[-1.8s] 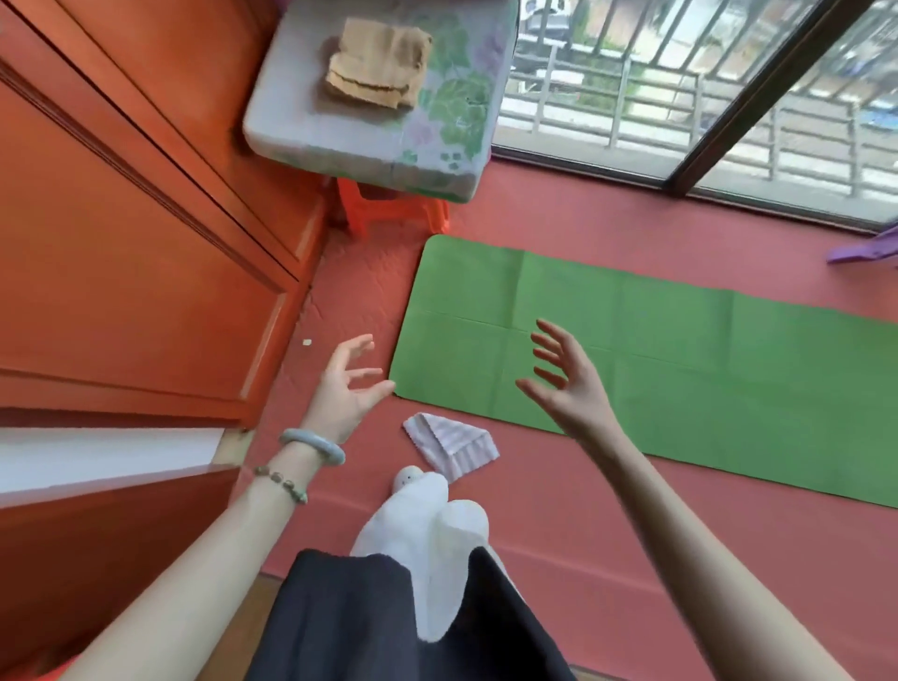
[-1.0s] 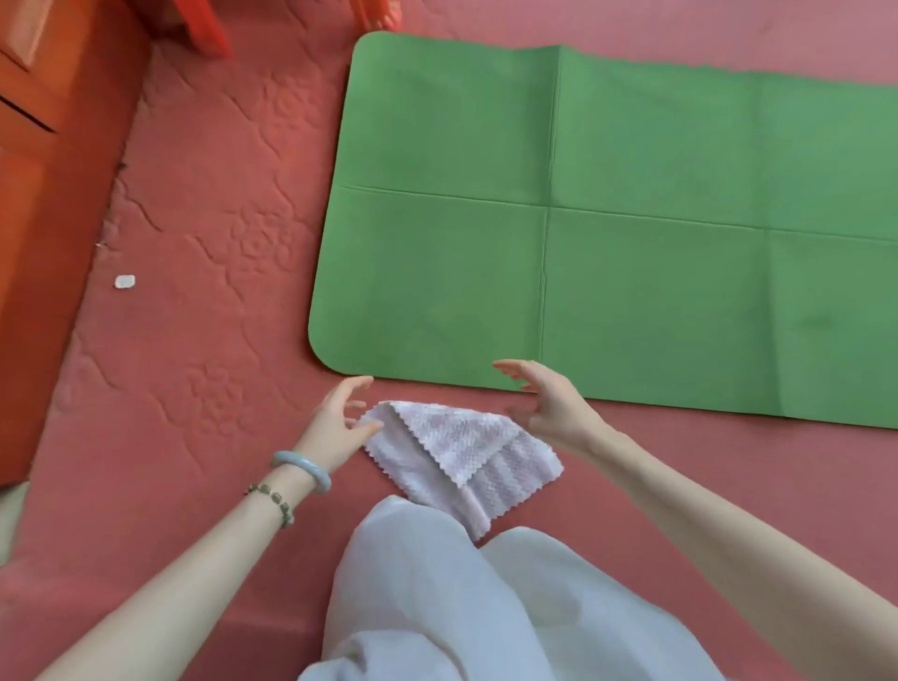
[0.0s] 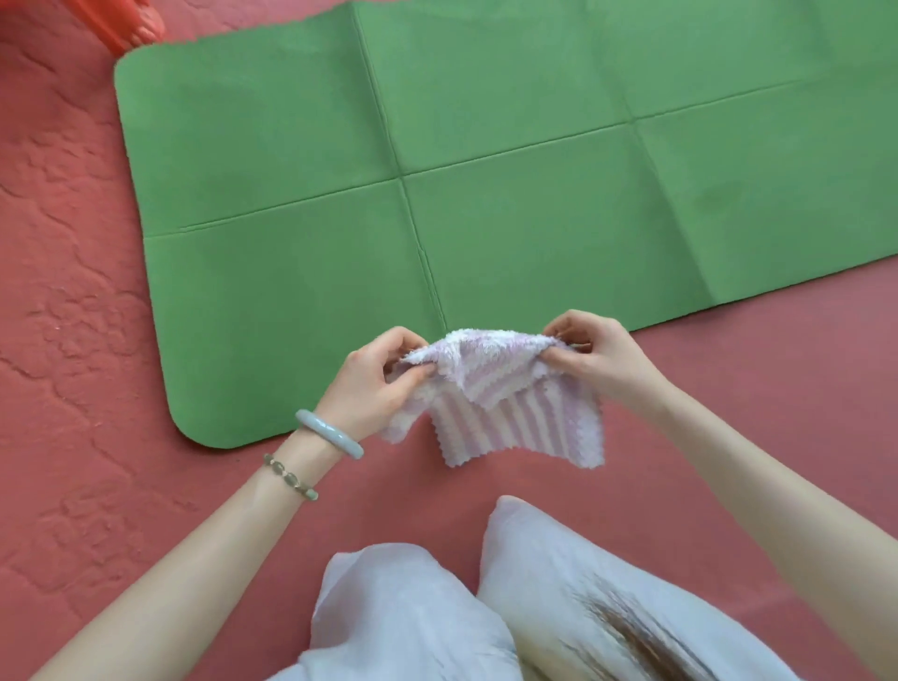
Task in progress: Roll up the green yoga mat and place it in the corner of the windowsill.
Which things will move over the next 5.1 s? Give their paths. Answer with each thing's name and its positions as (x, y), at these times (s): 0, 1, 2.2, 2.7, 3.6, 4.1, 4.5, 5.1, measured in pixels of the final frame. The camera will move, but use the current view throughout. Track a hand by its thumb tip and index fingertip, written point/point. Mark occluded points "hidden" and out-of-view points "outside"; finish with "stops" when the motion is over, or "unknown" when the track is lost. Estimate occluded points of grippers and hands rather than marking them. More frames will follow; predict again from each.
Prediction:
striped lilac and white towel: (498, 393) (745, 473) hidden hidden hidden hidden hidden hidden
green and blue yoga mat: (498, 175) (498, 175) (498, 175) (480, 208) (484, 212) (499, 223) (491, 230) (453, 243)
left hand: (433, 366)/(430, 363) (628, 435)/(643, 411) (203, 361)/(138, 341) (145, 359)/(97, 335) (278, 286)/(256, 279) (288, 253)/(247, 227) (274, 242)/(292, 273) (218, 265)/(269, 290)
right hand: (539, 352)/(541, 348) (780, 457)/(765, 424) (376, 309)/(353, 265) (378, 293)/(371, 243) (275, 103)/(268, 146) (446, 244)/(457, 217) (398, 273)/(382, 248) (246, 272)/(228, 279)

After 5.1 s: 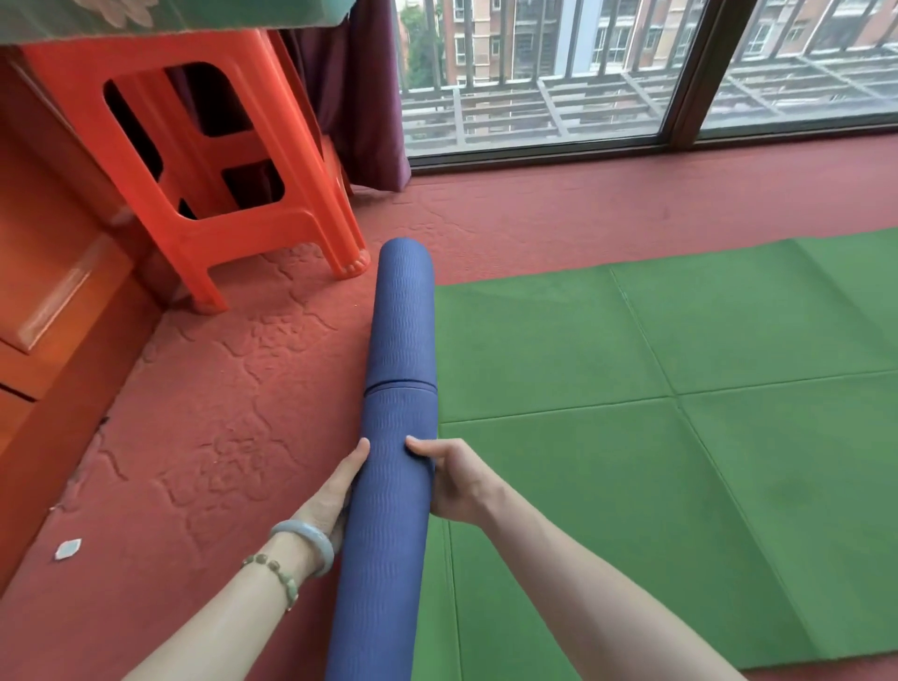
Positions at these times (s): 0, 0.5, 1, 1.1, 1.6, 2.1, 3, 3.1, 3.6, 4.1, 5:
green and blue yoga mat: (561, 442) (577, 440) (573, 440) (581, 440) (598, 436) (578, 449) (603, 458) (610, 459) (611, 450) (499, 469) (606, 461)
left hand: (381, 440)/(404, 467) (419, 443)/(410, 465) (448, 473)/(413, 466) (467, 468)/(417, 464) (450, 465)/(435, 468) (443, 480)/(421, 479) (490, 487)/(492, 463) (474, 483)/(480, 454) (515, 484)/(495, 489) (381, 500)/(337, 508) (544, 573)/(567, 559)
right hand: (398, 450)/(379, 452) (447, 452)/(452, 431) (460, 441)/(464, 430) (466, 432)/(464, 434) (495, 440)/(521, 421) (486, 462)/(488, 450) (487, 476)/(491, 483) (511, 478)/(528, 470) (547, 481)/(542, 453) (404, 467)/(401, 469) (535, 453)/(550, 425)

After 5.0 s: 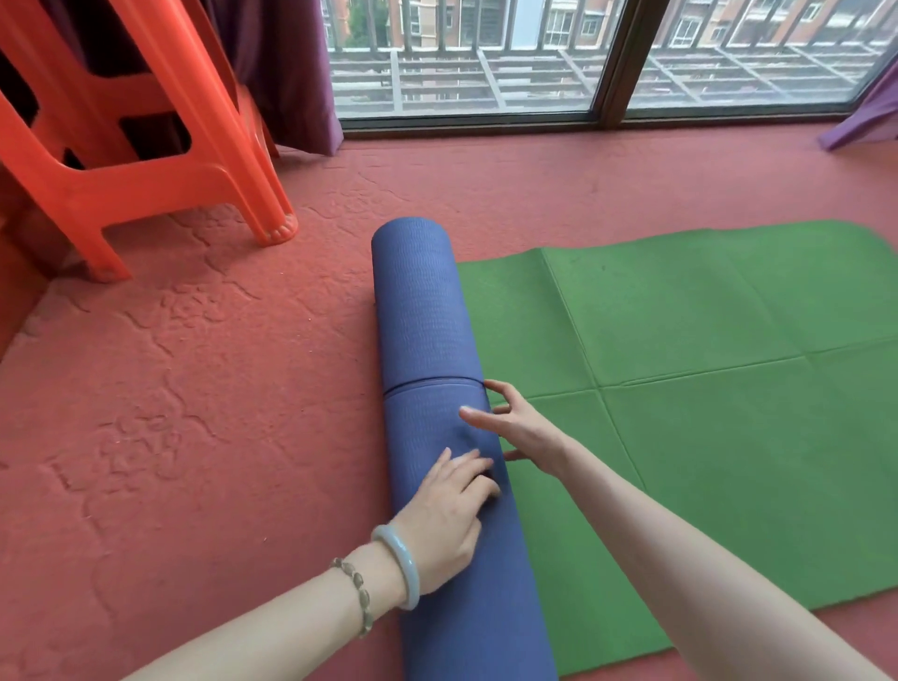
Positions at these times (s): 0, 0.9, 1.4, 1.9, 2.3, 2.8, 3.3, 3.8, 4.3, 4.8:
green and blue yoga mat: (533, 421) (425, 435) (448, 435) (516, 435) (504, 438) (471, 443) (376, 458) (470, 454) (486, 454) (388, 462)
left hand: (466, 523)/(489, 510) (282, 474)/(280, 443) (333, 485)/(356, 431) (478, 476)/(495, 436) (388, 465)/(352, 425) (385, 495)/(365, 457) (287, 526)/(247, 477) (452, 526)/(466, 446) (405, 472)/(356, 441) (330, 494)/(305, 465)
right hand: (460, 412)/(477, 386) (343, 451)/(361, 418) (417, 460)/(411, 442) (494, 408)/(488, 391) (471, 427)/(474, 398) (429, 428)/(431, 401) (343, 471)/(344, 435) (481, 443)/(470, 435) (470, 440)/(486, 403) (379, 447)/(402, 413)

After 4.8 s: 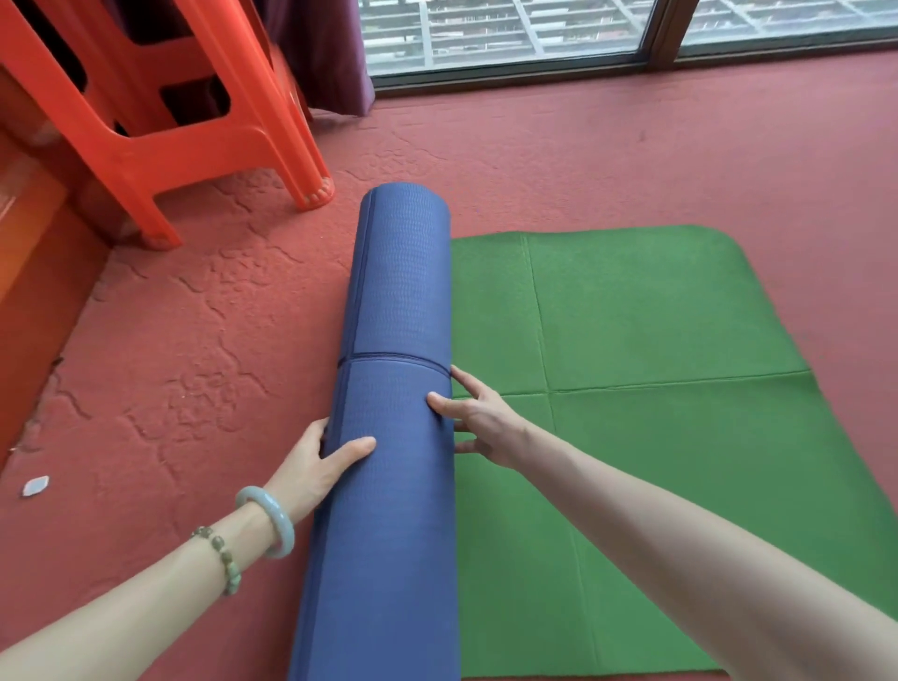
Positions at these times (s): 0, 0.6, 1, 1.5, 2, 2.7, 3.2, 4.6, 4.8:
green and blue yoga mat: (435, 414) (445, 413) (509, 418) (520, 414) (388, 419) (434, 422) (499, 421) (620, 402) (610, 380)
left hand: (383, 440)/(356, 416) (422, 448)/(417, 406) (523, 462)/(527, 409) (474, 407)/(480, 428) (336, 406)/(345, 421) (436, 425)/(385, 404) (455, 404)/(424, 387) (592, 378)/(559, 410) (591, 368)/(567, 387)
right hand: (426, 400)/(447, 369) (476, 418)/(454, 387) (515, 381)/(528, 364) (545, 399)/(550, 367) (414, 414)/(429, 388) (469, 388)/(466, 396) (535, 394)/(549, 393) (679, 385)/(654, 391) (673, 361)/(617, 376)

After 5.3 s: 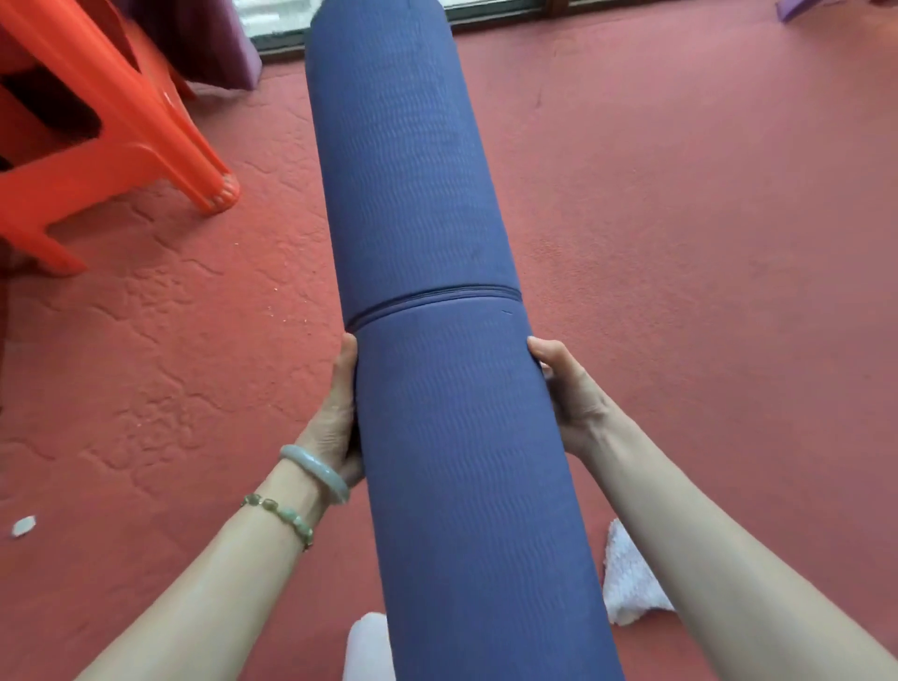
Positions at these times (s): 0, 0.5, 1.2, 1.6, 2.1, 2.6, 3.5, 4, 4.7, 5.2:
green and blue yoga mat: (441, 330) hidden hidden hidden hidden hidden hidden hidden outside outside

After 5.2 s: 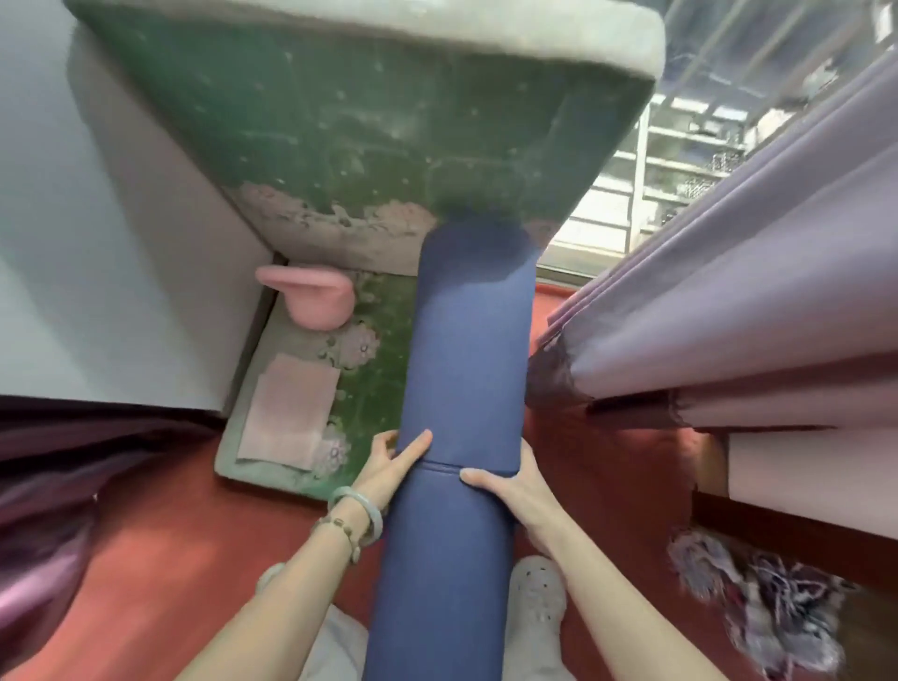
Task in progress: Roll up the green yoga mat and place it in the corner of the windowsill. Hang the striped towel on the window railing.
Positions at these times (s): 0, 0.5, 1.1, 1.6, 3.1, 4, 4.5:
green and blue yoga mat: (457, 456) (482, 440) (433, 434) (417, 432) (401, 421) (401, 421) hidden
left hand: (442, 434)/(409, 434) (449, 404)/(434, 415) (413, 418)/(396, 412) (397, 418)/(366, 406) unknown
right hand: (462, 484)/(490, 434) (461, 445)/(496, 420) (425, 436)/(451, 412) (436, 428)/(479, 415) unknown

